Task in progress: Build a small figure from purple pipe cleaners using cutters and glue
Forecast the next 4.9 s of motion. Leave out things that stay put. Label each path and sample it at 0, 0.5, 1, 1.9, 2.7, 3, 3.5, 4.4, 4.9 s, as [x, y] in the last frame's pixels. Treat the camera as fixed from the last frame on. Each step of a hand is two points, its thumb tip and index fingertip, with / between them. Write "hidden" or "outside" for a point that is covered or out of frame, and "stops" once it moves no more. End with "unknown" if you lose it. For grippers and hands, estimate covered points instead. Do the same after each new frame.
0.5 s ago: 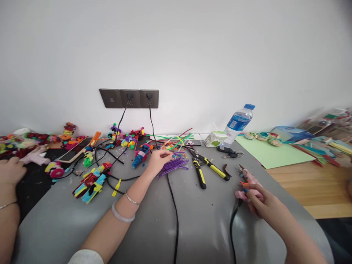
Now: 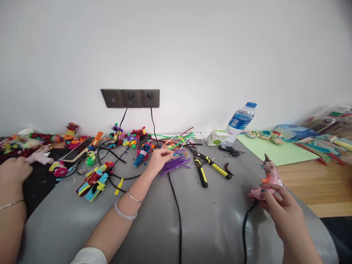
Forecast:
pink hot glue gun: [272, 178] [257, 167] [225, 169] [216, 166] [213, 166] [213, 166] [214, 165] [265, 185] [258, 184]
small purple pipe cleaner piece: [177, 152] [176, 151] [181, 154] stops
right hand: [258, 190]/[262, 186] [253, 182]/[255, 177] [228, 172]/[216, 178] [217, 169]/[206, 178] [215, 170]/[207, 183] [214, 171]/[207, 183] [214, 172]/[222, 199] [265, 179]/[258, 183] [249, 192]/[254, 205]

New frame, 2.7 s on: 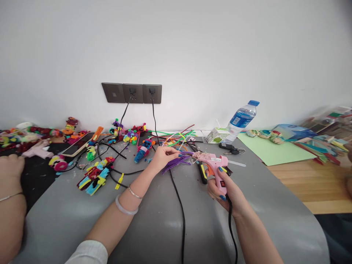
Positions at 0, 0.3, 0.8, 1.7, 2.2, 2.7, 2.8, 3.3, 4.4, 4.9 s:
pink hot glue gun: [215, 162] [215, 162] [216, 162] [264, 182] [258, 181] stops
right hand: [216, 167]/[207, 179] [215, 167]/[208, 179] [215, 169]/[222, 195] [264, 176]/[257, 180] [248, 188]/[252, 202] [190, 156]/[190, 156] [189, 154]/[189, 155] [190, 155]/[190, 157] [189, 157]/[189, 159] [188, 158]/[187, 159]

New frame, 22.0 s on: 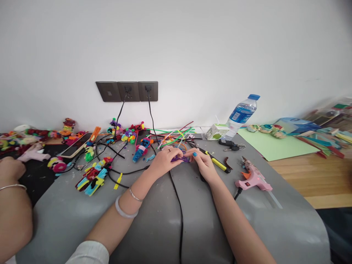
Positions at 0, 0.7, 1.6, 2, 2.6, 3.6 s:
right hand: [193, 153]/[183, 157] [193, 155]/[181, 158] [191, 156]/[186, 153] [187, 158]/[186, 157] [194, 152]/[189, 155] [186, 159]/[185, 157]

